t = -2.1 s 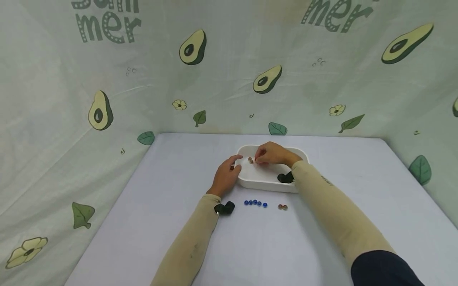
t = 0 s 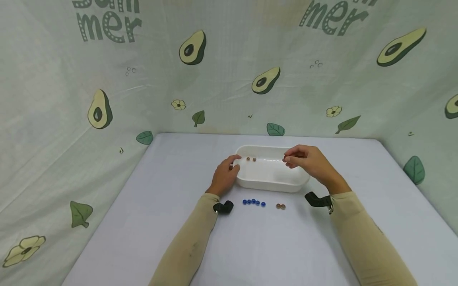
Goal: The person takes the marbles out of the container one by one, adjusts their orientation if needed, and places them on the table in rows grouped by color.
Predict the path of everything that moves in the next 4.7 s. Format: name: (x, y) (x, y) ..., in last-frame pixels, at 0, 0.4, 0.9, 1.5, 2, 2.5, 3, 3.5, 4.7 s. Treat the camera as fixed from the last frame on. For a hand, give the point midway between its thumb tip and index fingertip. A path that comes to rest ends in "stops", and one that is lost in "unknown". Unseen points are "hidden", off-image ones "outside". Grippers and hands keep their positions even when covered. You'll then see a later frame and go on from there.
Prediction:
reddish-orange glass marble: (285, 159) (289, 167) (293, 181) (291, 200) (288, 204) (286, 205) stops
right hand: (288, 159) (294, 167) (298, 182) (294, 203) (291, 208) (290, 209) (290, 208) (290, 209) (297, 193)

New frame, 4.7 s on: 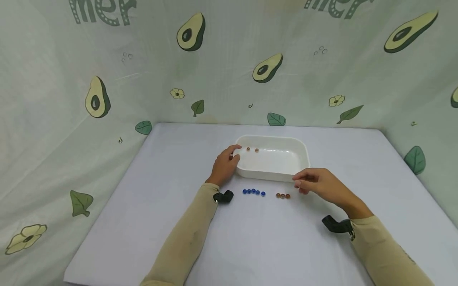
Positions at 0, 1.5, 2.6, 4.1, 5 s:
right hand: (299, 185) (281, 141) (261, 147) (259, 159) (262, 157)

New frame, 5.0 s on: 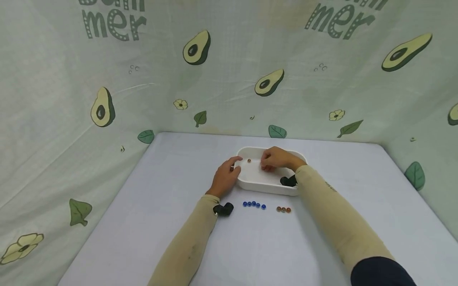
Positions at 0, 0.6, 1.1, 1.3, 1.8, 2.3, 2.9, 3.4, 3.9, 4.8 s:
reddish-orange glass marble: (262, 166) (268, 160) (273, 154) (275, 153) (278, 157) (280, 160) (285, 168) (293, 176) (302, 190) (296, 207)
right hand: (264, 166) (270, 158) (277, 152) (278, 152) (280, 155) (284, 159) (290, 167) (300, 174) (309, 189) (300, 210)

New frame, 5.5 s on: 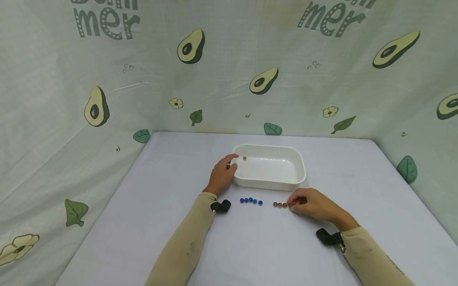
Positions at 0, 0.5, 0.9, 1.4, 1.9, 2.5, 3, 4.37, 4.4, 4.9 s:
right hand: (293, 209) (292, 210) (292, 210) (292, 210) (295, 202) (308, 186) (301, 163) (263, 150) (262, 150) (253, 155)

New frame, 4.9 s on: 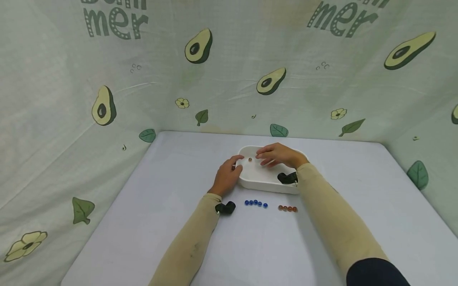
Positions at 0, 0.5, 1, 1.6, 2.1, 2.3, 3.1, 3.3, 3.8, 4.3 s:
reddish-orange glass marble: (250, 160) (250, 160) (246, 162) (244, 165) (244, 166) (244, 166) (245, 164) (247, 164) (249, 159) (256, 151)
right hand: (259, 157) (254, 159) (251, 161) (246, 164) (246, 168) (245, 168) (247, 164) (248, 163) (252, 160) (258, 150)

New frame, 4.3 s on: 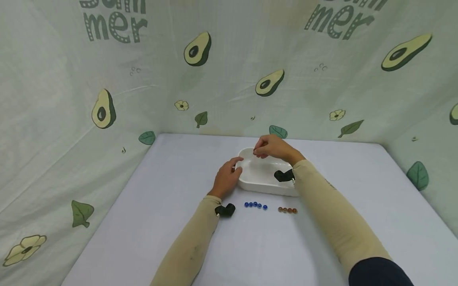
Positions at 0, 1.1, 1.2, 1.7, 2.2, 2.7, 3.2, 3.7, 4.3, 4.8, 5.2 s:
reddish-orange glass marble: (255, 153) (279, 158) (280, 159) (287, 166) (298, 170) (307, 179) (310, 195) (308, 206) (306, 208) stops
right hand: (257, 152) (282, 157) (285, 159) (293, 165) (305, 170) (315, 179) (315, 195) (312, 207) (311, 212) stops

